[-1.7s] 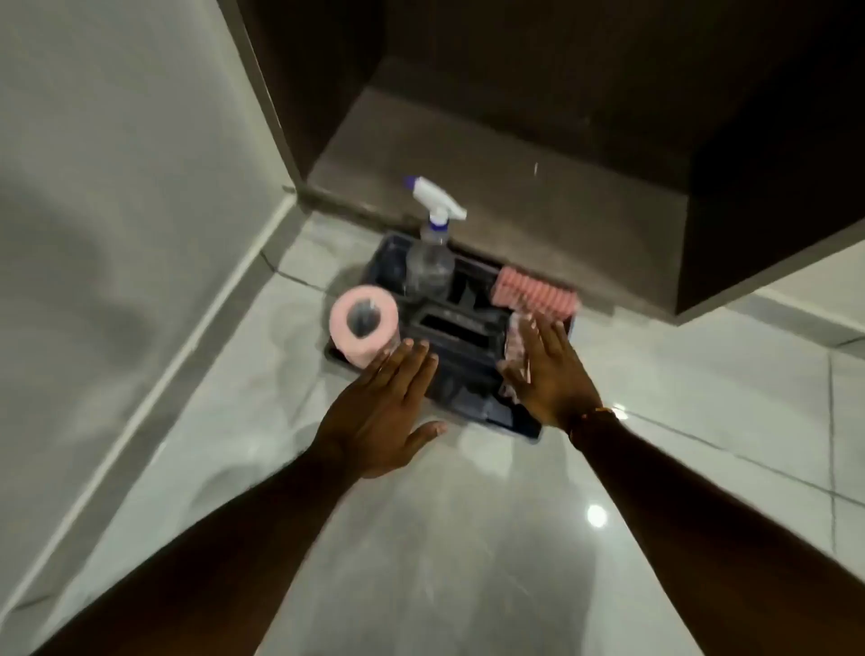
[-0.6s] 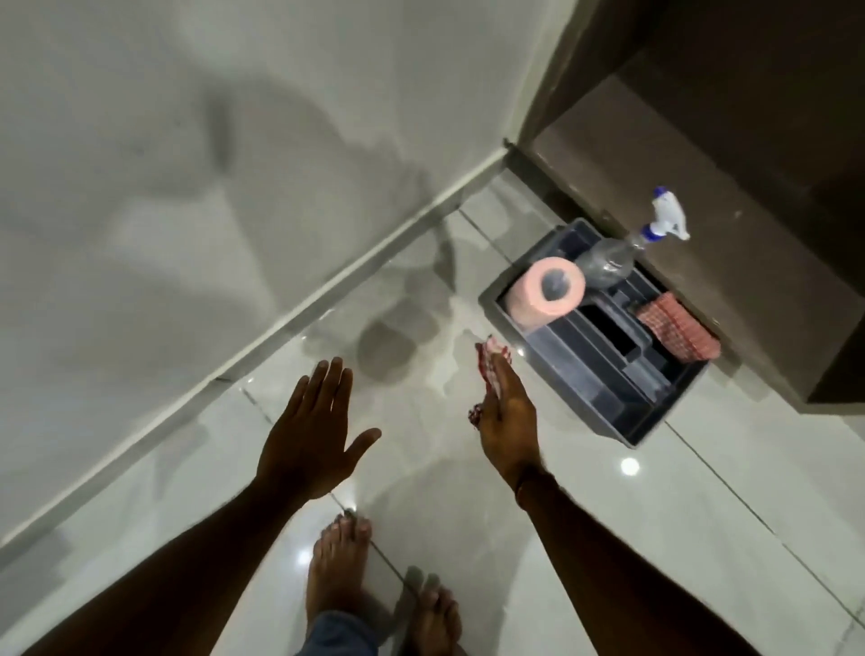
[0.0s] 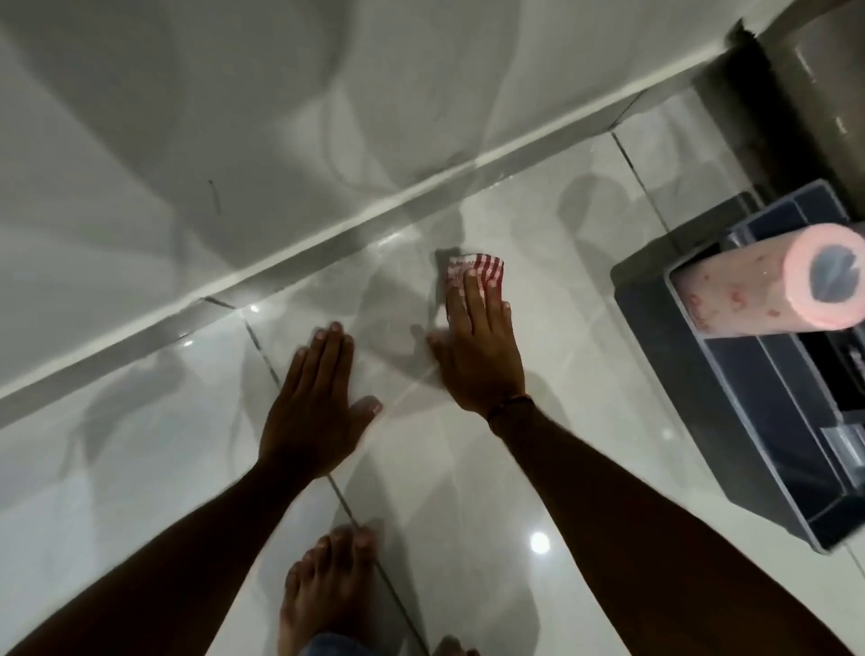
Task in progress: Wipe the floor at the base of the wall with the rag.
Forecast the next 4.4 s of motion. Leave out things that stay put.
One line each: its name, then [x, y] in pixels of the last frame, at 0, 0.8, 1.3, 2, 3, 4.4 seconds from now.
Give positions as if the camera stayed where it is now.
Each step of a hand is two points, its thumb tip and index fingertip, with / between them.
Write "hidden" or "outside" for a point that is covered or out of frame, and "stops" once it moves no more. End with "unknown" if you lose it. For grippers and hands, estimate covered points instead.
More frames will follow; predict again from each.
red and white checked rag: [474, 276] [577, 158] [389, 244] [319, 279] [603, 152] [327, 276]
left hand: [373, 399]/[340, 339] [375, 402]/[339, 334] [370, 408]/[331, 347] [362, 422]/[323, 361] [362, 392]/[316, 340] [333, 436]/[297, 374]
right hand: [431, 334]/[458, 284] [536, 211]/[559, 159] [375, 314]/[369, 253] [311, 340]/[299, 285] [578, 164]/[589, 139] [341, 328]/[306, 282]

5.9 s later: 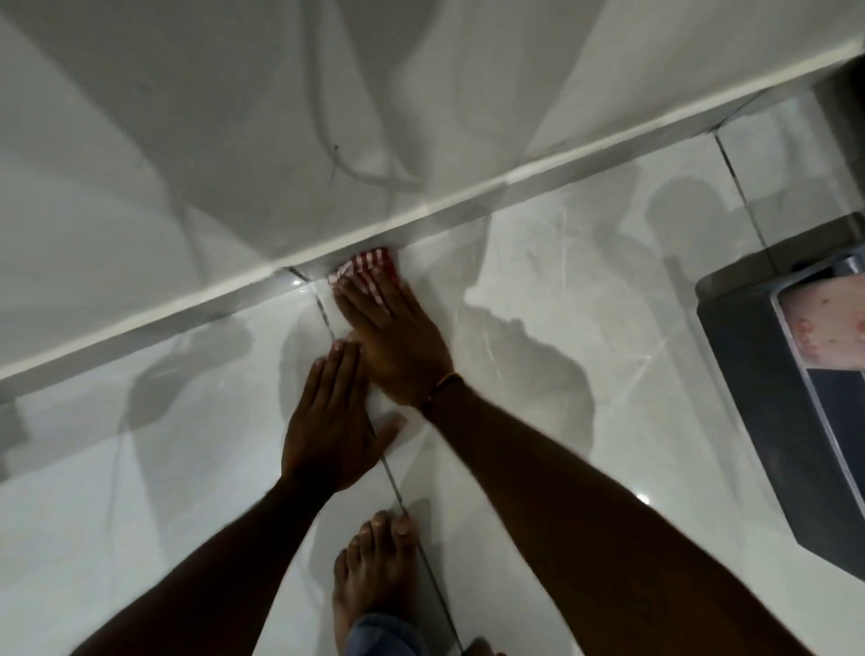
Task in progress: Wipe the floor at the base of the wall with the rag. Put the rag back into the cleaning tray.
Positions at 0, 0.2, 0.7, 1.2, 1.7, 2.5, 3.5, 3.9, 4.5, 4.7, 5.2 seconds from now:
red and white checked rag: [365, 273] [381, 266] [513, 213] [747, 145] [581, 203] [335, 284] [646, 177] [339, 284] [724, 462] outside outside
left hand: [397, 413]/[355, 347] [398, 401]/[342, 341] [396, 396]/[329, 337] [394, 395]/[326, 335] [396, 394]/[328, 335] [387, 398]/[330, 343] [392, 397]/[328, 337] [380, 409]/[329, 345] [610, 517]/[584, 384] outside [851, 532]/[844, 456]
right hand: [364, 331]/[344, 287] [376, 323]/[358, 276] [510, 266]/[493, 222] [666, 153]/[721, 138] [524, 243]/[553, 204] [346, 342]/[318, 298] [574, 221]/[618, 179] [320, 340]/[317, 294] [709, 547]/[701, 460] outside outside

